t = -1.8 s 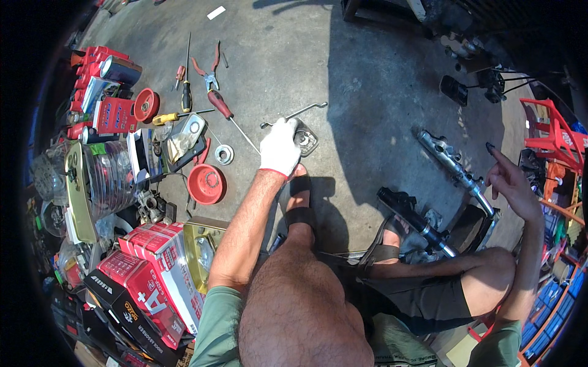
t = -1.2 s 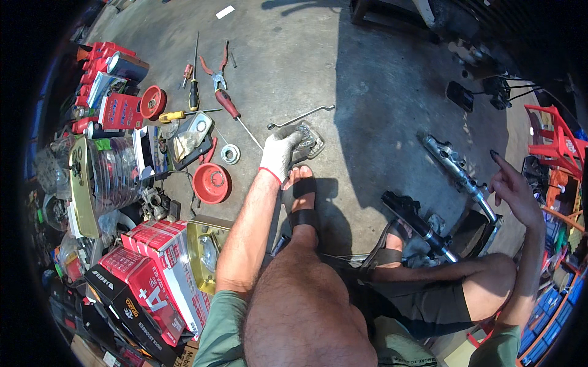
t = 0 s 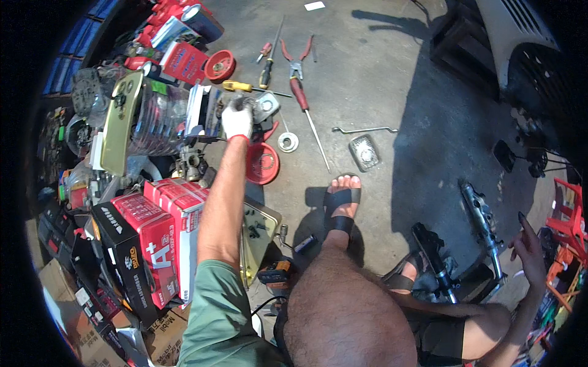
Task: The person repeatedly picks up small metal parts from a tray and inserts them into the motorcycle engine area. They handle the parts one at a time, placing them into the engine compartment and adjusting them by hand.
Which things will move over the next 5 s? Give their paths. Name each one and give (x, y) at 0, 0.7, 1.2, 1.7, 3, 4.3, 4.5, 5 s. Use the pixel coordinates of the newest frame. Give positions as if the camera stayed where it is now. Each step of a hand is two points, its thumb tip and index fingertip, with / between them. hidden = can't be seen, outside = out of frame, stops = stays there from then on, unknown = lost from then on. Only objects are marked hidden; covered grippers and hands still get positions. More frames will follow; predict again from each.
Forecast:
left hand: (248, 103)/(243, 98) (244, 106)/(235, 97) (339, 160)/(345, 141) (353, 178)/(355, 142) (349, 155)/(358, 139) (351, 155)/(344, 143) (356, 154)/(345, 142) (356, 155)/(349, 142)
right hand: (517, 241)/(522, 216) (515, 242)/(521, 218) (514, 242)/(520, 217) (524, 239)/(515, 215) (510, 231)/(503, 217) (435, 210)/(431, 191) (410, 195)/(406, 179) (385, 175)/(386, 156)

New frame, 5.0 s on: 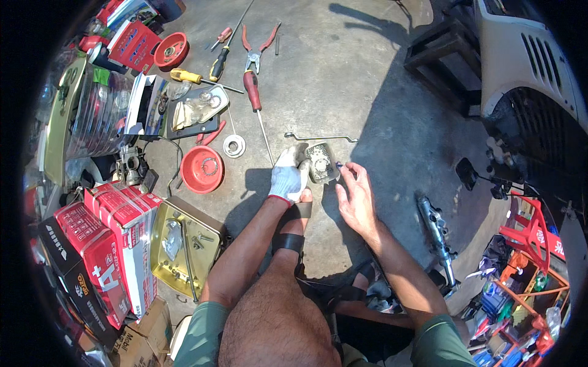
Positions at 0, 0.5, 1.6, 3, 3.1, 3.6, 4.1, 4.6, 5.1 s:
small greased steel ball bearings: (321, 165) (320, 157) (318, 153) (368, 194) (363, 195) (368, 195) (435, 212) (509, 225) hidden
left hand: (308, 161)/(302, 146) (309, 161)/(302, 146) (308, 162)/(303, 146) (312, 170)/(308, 155) (312, 175)/(309, 158) (305, 186)/(306, 170) (297, 176)/(299, 160) (305, 156)/(319, 123) (412, 325)/(428, 294)
right hand: (340, 187)/(343, 167) (322, 179)/(326, 157) (317, 172)/(322, 154) (378, 212)/(367, 190) (371, 212)/(361, 190) (372, 210)/(366, 191) (434, 221)/(429, 206) (504, 232)/(504, 216) unknown

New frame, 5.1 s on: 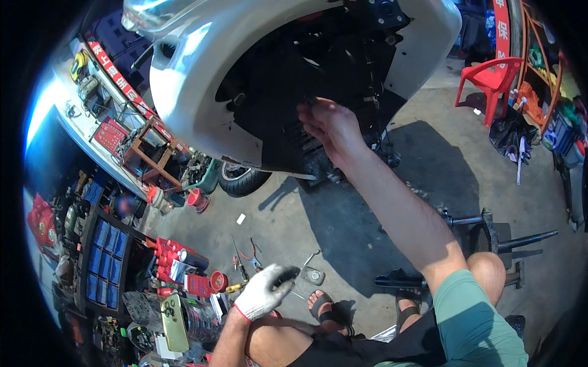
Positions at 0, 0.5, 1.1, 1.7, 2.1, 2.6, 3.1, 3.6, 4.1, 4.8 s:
small greased steel ball bearings: (309, 103) (296, 47) hidden hidden hidden hidden hidden hidden hidden hidden
left hand: (290, 285)/(294, 272) (288, 279)/(289, 272) (280, 284)/(279, 278) (281, 285)/(280, 278) (281, 284)/(281, 277) (281, 284)/(281, 278) (280, 285)/(280, 279) (280, 284)/(280, 278) (275, 288)/(277, 281) (278, 286)/(278, 282)
right hand: (314, 107)/(308, 101) (298, 53)/(297, 48) (288, 42)/(286, 39) (282, 38)/(285, 35) (282, 38)/(284, 33) (281, 41)/(283, 37) (275, 51)/(281, 40) (285, 44)/(287, 39) (285, 41)/(284, 36) (280, 46)/(283, 35)

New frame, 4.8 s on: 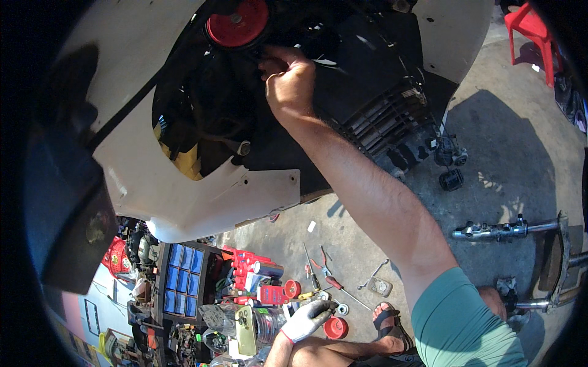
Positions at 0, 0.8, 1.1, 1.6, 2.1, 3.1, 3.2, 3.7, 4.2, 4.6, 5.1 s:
small greased steel ball bearings: hidden hidden hidden hidden (308, 152) (289, 82) (274, 66) hidden hidden hidden hidden
left hand: (331, 313)/(334, 307) (299, 212)/(295, 203) (317, 182)/(308, 169) (316, 178)/(308, 168) (297, 164)/(298, 159) (308, 269)/(310, 264) (311, 295)/(311, 290) (313, 319)/(315, 315) stops
right hand: (270, 65)/(267, 51) (362, 133)/(320, 125) (353, 137)/(320, 130) (341, 137)/(311, 131) (308, 166)/(308, 150) (285, 92)/(290, 84) (275, 75)/(278, 69) (265, 58)/(269, 53) (263, 58)/(265, 55) (264, 73)/(264, 57) (259, 89)/(260, 66)

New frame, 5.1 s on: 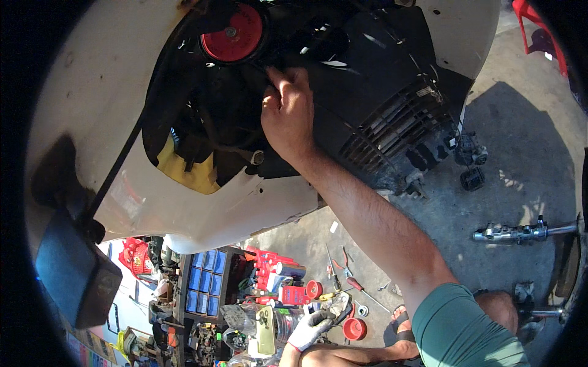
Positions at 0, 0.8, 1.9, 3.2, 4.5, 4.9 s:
right hand: (269, 96)/(267, 72) (278, 89)/(273, 69) (284, 74)/(276, 61) (275, 84)/(268, 67) (266, 103)/(263, 72) (269, 84)/(268, 57)

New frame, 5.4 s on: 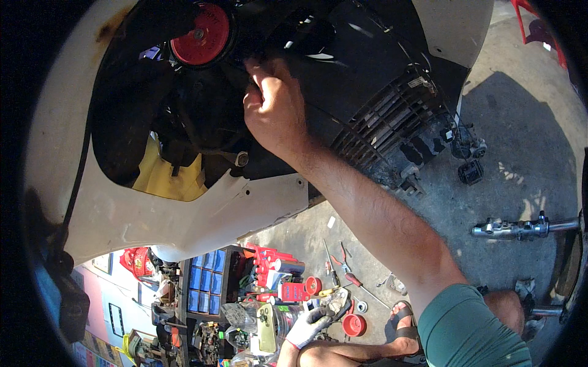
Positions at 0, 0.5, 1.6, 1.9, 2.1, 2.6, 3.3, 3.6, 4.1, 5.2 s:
left hand: (329, 319)/(332, 315) (328, 319)/(331, 315) (329, 318)/(332, 314) (329, 319)/(332, 314) (330, 319)/(332, 316) (331, 319)/(332, 314) (338, 318)/(340, 313) (342, 321)/(346, 316) (347, 304)/(354, 298) (360, 289)/(366, 287)
right hand: (251, 96)/(247, 65) (251, 103)/(243, 70) (244, 96)/(248, 72) (237, 94)/(243, 70) (243, 94)/(246, 68) (269, 90)/(273, 64) (294, 139)/(288, 109) (344, 208)/(330, 187) unknown

